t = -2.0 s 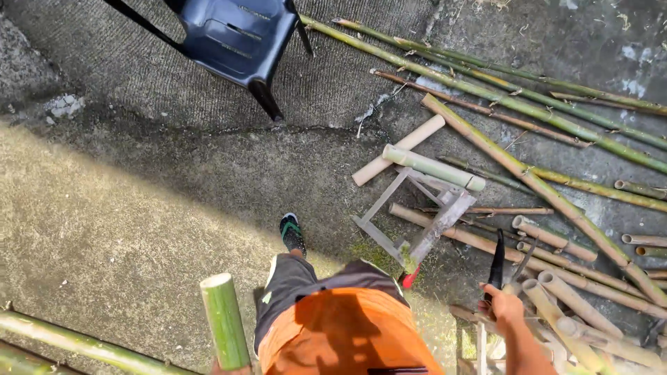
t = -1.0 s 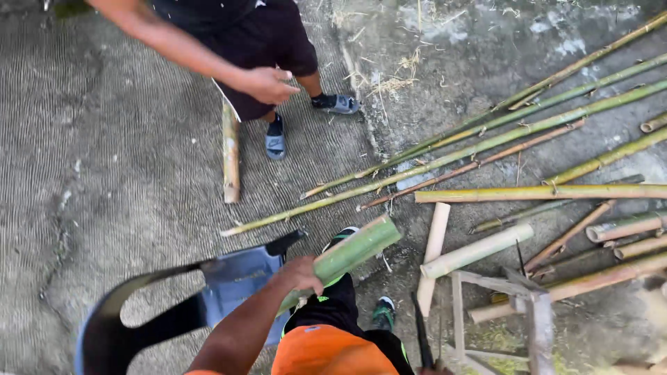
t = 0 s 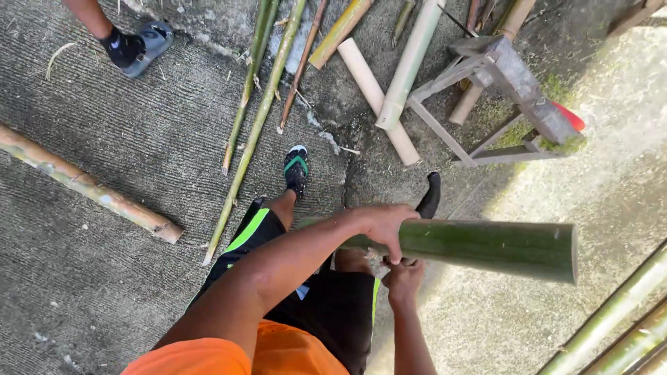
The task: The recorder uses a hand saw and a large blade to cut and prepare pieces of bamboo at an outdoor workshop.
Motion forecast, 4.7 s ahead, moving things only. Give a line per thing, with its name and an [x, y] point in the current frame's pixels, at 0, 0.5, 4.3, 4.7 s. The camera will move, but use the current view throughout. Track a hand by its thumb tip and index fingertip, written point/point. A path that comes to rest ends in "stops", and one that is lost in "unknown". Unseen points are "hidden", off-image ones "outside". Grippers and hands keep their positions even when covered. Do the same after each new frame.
thick green bamboo section: [438, 242] [385, 200] outside [558, 50]
large blade with wooden handle: [443, 224] [396, 224] outside [540, 43]
black hand saw with curved handle: [422, 214] [379, 185] outside [504, 63]
dark plastic chair: hidden hidden [183, 124] [157, 96]
left hand: [390, 260]/[415, 228] [375, 224]/[386, 201] outside [552, 54]/[542, 51]
right hand: [392, 252]/[403, 244] [382, 229]/[380, 231] [96, 176]/[80, 188] [188, 160]/[177, 176]

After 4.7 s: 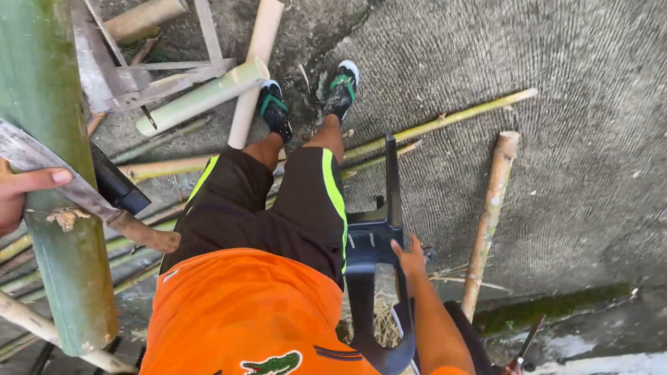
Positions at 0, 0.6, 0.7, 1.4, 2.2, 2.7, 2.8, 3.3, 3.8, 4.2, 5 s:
thick green bamboo section: [52, 172] [157, 129] [168, 125] [254, 61] [219, 192] [219, 201] [226, 198] [214, 146] [312, 103] [377, 79] [410, 92]
large blade with wooden handle: [73, 187] [169, 151] [178, 148] [271, 39] [327, 129] [357, 107] [353, 104] [279, 125] [351, 99] [418, 75] [455, 103]
black hand saw with curved handle: [113, 182] [181, 168] [188, 167] [209, 151] [231, 133] [220, 175] [229, 175] [220, 156] stops
dark plastic chair: [373, 255] [378, 240] [380, 236] [349, 219] [350, 203] [351, 193] stops
small wooden sawhorse: [141, 57] [141, 57] [141, 57] [141, 57] [141, 57] [141, 57] [141, 57] [141, 57] [141, 57] [123, 49] [210, 24]
right hand: [393, 245]/[414, 235] [388, 177]/[405, 174] [387, 177]/[401, 171] [409, 113]/[414, 101] [317, 170]/[328, 166] [350, 140]/[357, 143] [347, 140]/[355, 143] [283, 175]/[289, 153] [330, 121]/[336, 99] [381, 96]/[394, 77] [418, 99]/[448, 82]

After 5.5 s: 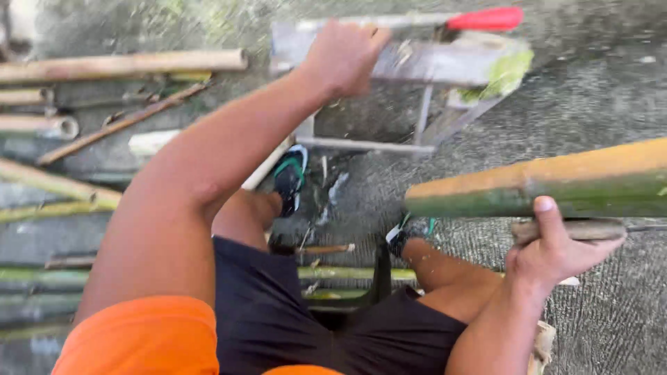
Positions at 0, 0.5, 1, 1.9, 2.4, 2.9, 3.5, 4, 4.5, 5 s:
thick green bamboo section: [542, 187] [556, 224] [539, 217] [365, 265] [295, 273] [338, 273] [344, 271] [332, 241] [333, 223] [334, 231]
large blade with wooden handle: [620, 229] [640, 262] [587, 251] outside outside [388, 257] [419, 267] [381, 246] [343, 242] [333, 234]
small wooden sawhorse: [391, 78] [386, 153] [353, 189] stops
red-handled blade: [417, 21] [418, 108] [461, 162] stops
left hand: [359, 72]/[373, 48] [360, 143]/[377, 127] [382, 317]/[391, 232] outside/[312, 277] [278, 282]/[325, 267] [305, 367]/[321, 335] [312, 355]/[320, 325] [297, 318]/[310, 305] [293, 300]/[307, 293] [298, 298]/[307, 284]
right hand: [543, 204]/[605, 207] [534, 242]/[584, 240] [499, 255]/[524, 246] outside/[428, 372] outside [366, 317]/[372, 311] [382, 319]/[388, 308] [358, 295]/[365, 286] [336, 298]/[347, 286] [330, 302]/[354, 284]

